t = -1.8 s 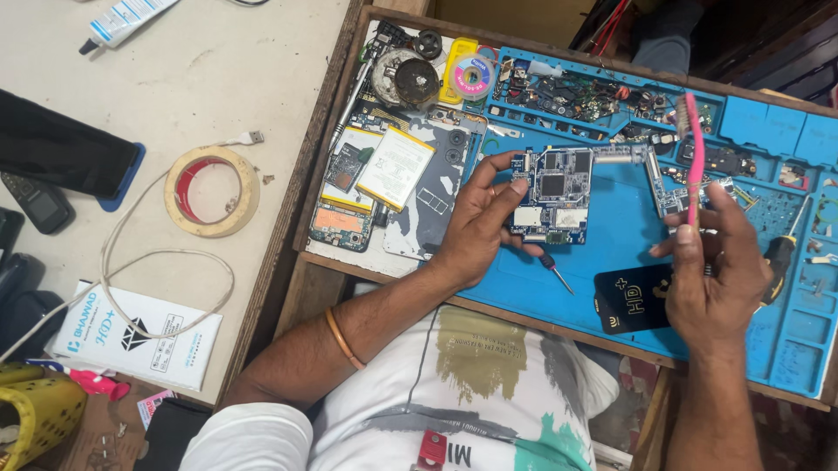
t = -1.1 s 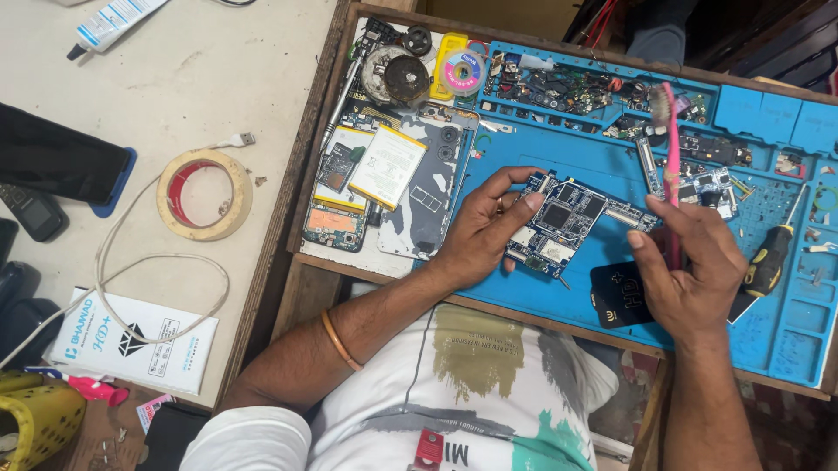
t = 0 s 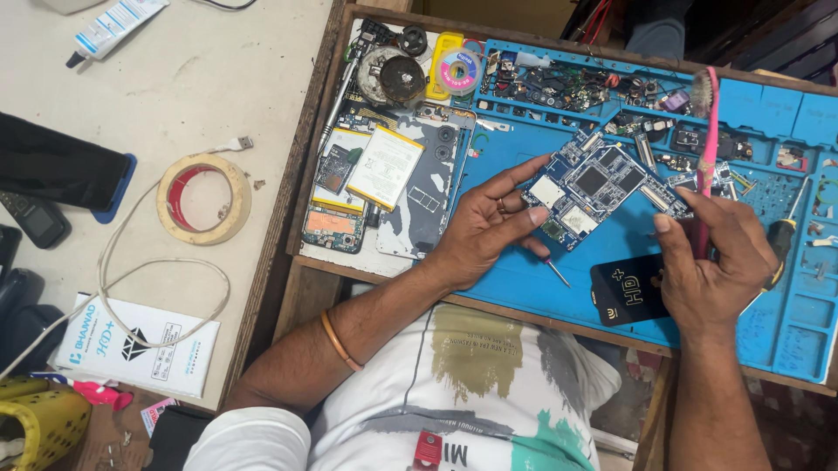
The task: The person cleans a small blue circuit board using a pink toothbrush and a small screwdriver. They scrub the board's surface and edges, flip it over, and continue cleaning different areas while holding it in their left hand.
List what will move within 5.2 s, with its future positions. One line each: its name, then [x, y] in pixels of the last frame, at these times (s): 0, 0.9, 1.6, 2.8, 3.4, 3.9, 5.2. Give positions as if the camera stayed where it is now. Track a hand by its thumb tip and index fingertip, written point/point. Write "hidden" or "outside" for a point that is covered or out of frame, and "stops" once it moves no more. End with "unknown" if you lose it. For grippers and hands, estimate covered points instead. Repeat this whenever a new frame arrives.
small blue circuit board: [592, 187] [589, 186] [558, 191] [541, 178] [535, 169] stops
pink toothbrush: [707, 162] [698, 170] [632, 202] [601, 205] [598, 213] [594, 226] [595, 225]
left hand: [541, 214]/[549, 157] [533, 207]/[547, 159] [530, 196]/[538, 166] [525, 193]/[531, 157] [498, 172]/[513, 151] [500, 176]/[508, 144] [507, 183]/[512, 146]
right hand: [656, 214]/[684, 196] [652, 215]/[679, 198] [597, 254]/[629, 228] [612, 232]/[612, 204] [605, 244]/[610, 226] [606, 251]/[609, 236] [608, 252]/[613, 240]

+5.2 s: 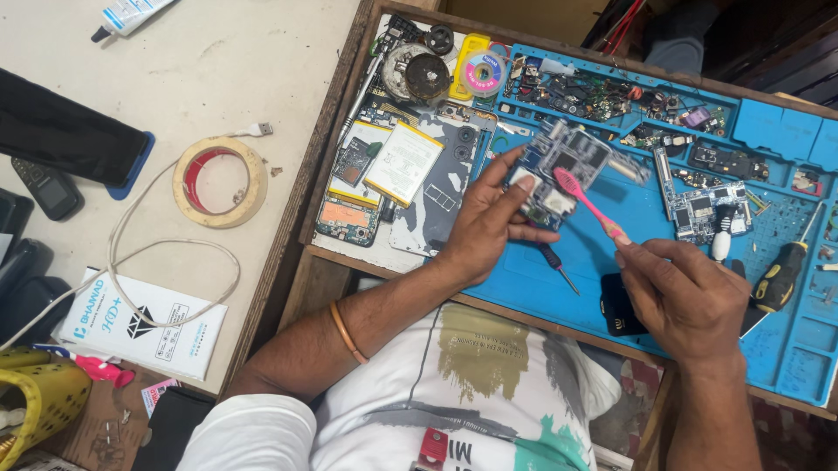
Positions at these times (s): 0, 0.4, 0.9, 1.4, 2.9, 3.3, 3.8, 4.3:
pink toothbrush: [613, 230] [630, 219] [616, 235] [630, 218] [601, 228] [594, 231] [589, 242] [623, 231]
left hand: [528, 182]/[534, 146] [530, 185]/[536, 150] [524, 180]/[530, 146] [536, 190]/[546, 159] stops
right hand: [624, 258]/[630, 246] [635, 246]/[643, 240] [630, 261]/[635, 251] [632, 245]/[640, 240] [605, 265]/[614, 222] [600, 270]/[603, 229] [607, 271]/[605, 235] [631, 257]/[635, 223]

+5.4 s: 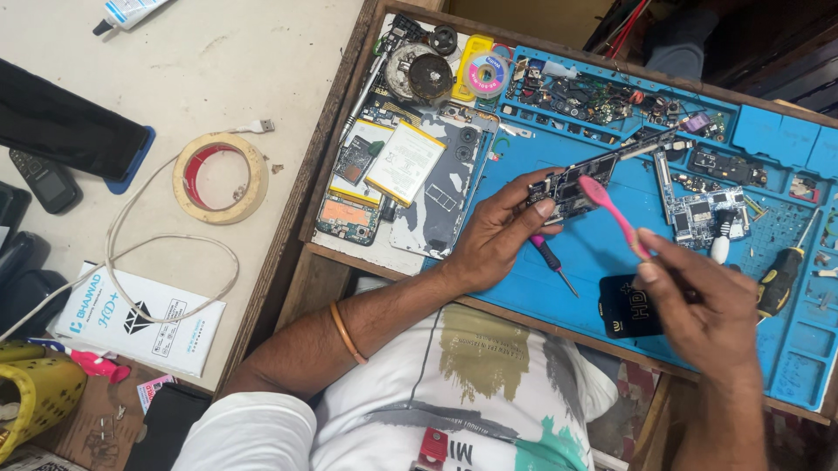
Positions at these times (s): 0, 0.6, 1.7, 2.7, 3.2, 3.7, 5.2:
small blue circuit board: [576, 186] [600, 226] [576, 248] [582, 264] [582, 265] [582, 261] [571, 249]
pink toothbrush: [634, 241] [768, 216] [609, 226] [622, 225] [624, 226] [623, 225] [618, 211]
left hand: [543, 205]/[561, 171] [559, 229]/[577, 210] [568, 232]/[565, 197] [562, 240]/[570, 239] [561, 239]/[572, 237] [565, 238]/[573, 238] [569, 209]/[581, 206]
right hand: [638, 269]/[642, 233] [741, 261]/[753, 235] [597, 303]/[595, 280] [613, 288]/[599, 271] [605, 289]/[599, 270] [610, 286]/[598, 266] [579, 294]/[587, 260]

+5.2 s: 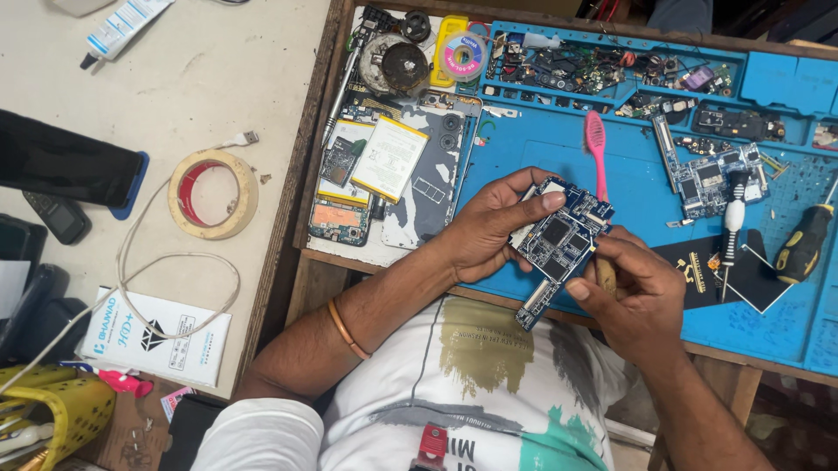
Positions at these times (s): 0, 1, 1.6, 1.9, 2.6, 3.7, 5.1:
small blue circuit board: [559, 235] [562, 225] [533, 192] [527, 185] [544, 206] [547, 207] [546, 215]
pink toothbrush: [602, 194] [613, 197] [595, 231] [586, 247] stops
small magenta and black screwdriver: hidden hidden hidden [654, 200] [657, 280] [650, 289] [663, 254]
left hand: [552, 195]/[567, 189] [549, 189]/[558, 186] [522, 180]/[522, 154] [523, 188]/[525, 158] [542, 218]/[549, 196] [548, 222]/[551, 203] [553, 228]/[556, 207]
right hand: [571, 282]/[579, 245] [585, 267]/[592, 227] [538, 259]/[559, 241] [632, 225]/[649, 218] [618, 262]/[635, 256] [612, 265]/[628, 261] [627, 250]/[634, 239]

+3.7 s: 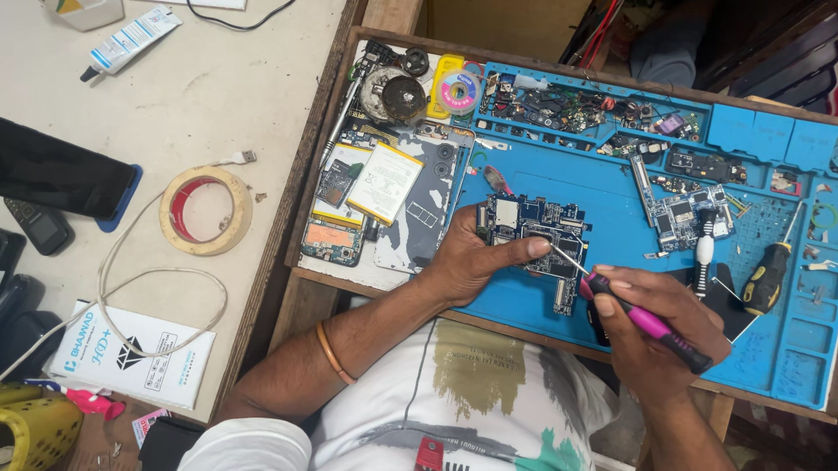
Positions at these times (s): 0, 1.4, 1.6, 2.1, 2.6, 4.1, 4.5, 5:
small blue circuit board: [540, 235] [538, 242] [536, 237] [532, 217] [527, 216] [570, 221] stops
small magenta and black screwdriver: [635, 314] [645, 282] [650, 291] [619, 276] [596, 234] [627, 210] stops
left hand: [540, 249]/[542, 232] [545, 255]/[547, 236] [544, 248]/[544, 229] [532, 223]/[537, 211] [527, 226]/[518, 170] [558, 271]/[548, 175] stops
right hand: [599, 291]/[614, 288] [612, 278]/[619, 267] [616, 284]/[626, 278] [598, 261]/[598, 243] [593, 277]/[580, 241] [593, 251]/[619, 205] stops

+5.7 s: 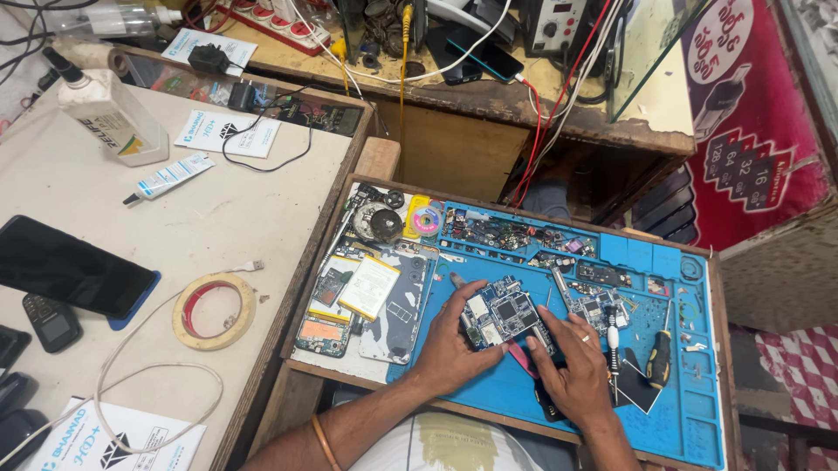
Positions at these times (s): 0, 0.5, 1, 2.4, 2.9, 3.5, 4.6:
small blue circuit board: [504, 314] [504, 312] [505, 306] [509, 319] [513, 330] [520, 315] [512, 303]
left hand: [503, 349]/[485, 283] [497, 345]/[484, 281] [499, 339]/[480, 274] [507, 353]/[496, 285] [508, 363]/[504, 292] [497, 339]/[486, 276] [493, 334]/[476, 276]
right hand: [530, 343]/[541, 309] [530, 346]/[543, 314] [533, 340]/[544, 314] [520, 358]/[554, 306] [519, 361]/[545, 317] [536, 341]/[561, 307] [521, 358]/[548, 305]

